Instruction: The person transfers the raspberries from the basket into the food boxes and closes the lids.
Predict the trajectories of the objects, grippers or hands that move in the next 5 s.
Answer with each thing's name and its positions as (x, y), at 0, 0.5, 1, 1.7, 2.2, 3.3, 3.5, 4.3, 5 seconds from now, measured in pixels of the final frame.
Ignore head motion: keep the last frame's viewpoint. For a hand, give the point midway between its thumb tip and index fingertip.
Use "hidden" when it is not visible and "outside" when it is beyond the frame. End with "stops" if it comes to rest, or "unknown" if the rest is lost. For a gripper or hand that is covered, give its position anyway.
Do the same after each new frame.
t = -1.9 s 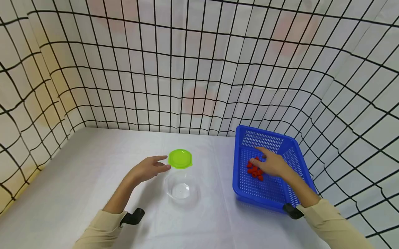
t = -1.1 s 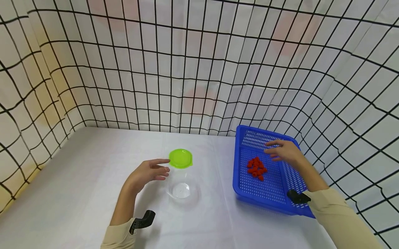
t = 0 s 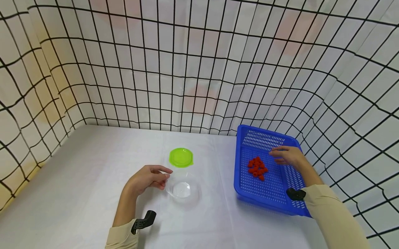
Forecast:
red raspberry: (266, 170) (266, 170) (266, 170) (266, 170) (264, 169) (268, 167) (262, 165) (247, 147) (208, 153)
right hand: (273, 151) (275, 156) (272, 163) (269, 167) (267, 168) (270, 164) (268, 162) (249, 145) (210, 152)

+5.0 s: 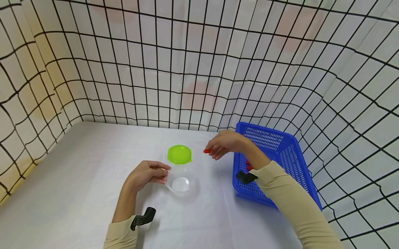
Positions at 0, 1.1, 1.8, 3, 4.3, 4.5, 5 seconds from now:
red raspberry: (206, 151) (186, 179) (187, 181) (173, 186) stops
right hand: (209, 150) (188, 177) (189, 179) (196, 165) (258, 154) (262, 161) (264, 170)

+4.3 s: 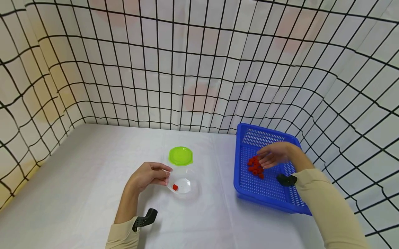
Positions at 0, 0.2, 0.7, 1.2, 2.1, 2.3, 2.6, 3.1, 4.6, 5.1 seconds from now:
red raspberry: (261, 176) (261, 176) (261, 176) (261, 176) (262, 177) (261, 177) (263, 177) (262, 172) (219, 155) (200, 165)
right hand: (259, 155) (263, 162) (266, 171) (265, 174) (264, 175) (264, 176) (265, 175) (264, 168) (220, 152) (202, 163)

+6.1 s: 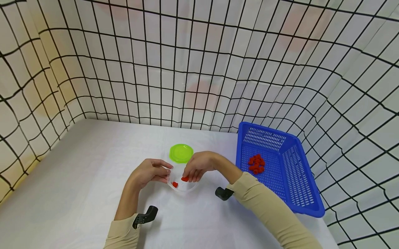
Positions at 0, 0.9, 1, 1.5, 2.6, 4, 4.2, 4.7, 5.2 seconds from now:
red raspberry: (185, 179) (184, 181) (185, 181) (189, 187) stops
right hand: (187, 177) (187, 179) (187, 179) (187, 180) (201, 156) (261, 152) (265, 155) (268, 163) (267, 166)

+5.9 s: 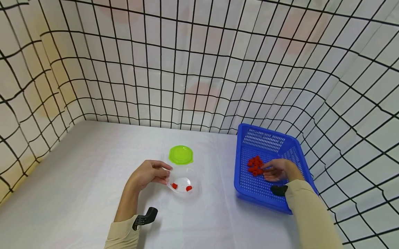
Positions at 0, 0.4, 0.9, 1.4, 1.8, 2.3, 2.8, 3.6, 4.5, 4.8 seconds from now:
red raspberry: (260, 172) (260, 172) (260, 172) (260, 172) (262, 171) (265, 170) (265, 169) (252, 150) (207, 153) (196, 165)
right hand: (264, 169) (266, 169) (268, 169) (265, 169) (266, 169) (268, 169) (267, 168) (253, 148) (208, 152) (197, 163)

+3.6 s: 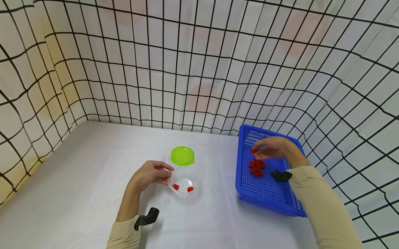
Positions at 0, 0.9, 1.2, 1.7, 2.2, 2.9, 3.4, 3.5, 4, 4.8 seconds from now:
red raspberry: (253, 151) (209, 154) (198, 166) (190, 180) (188, 185) (188, 186) (180, 190) stops
right hand: (254, 149) (210, 153) (199, 164) (191, 178) (190, 182) (191, 183) (191, 184) (192, 184) (192, 182) (225, 144)

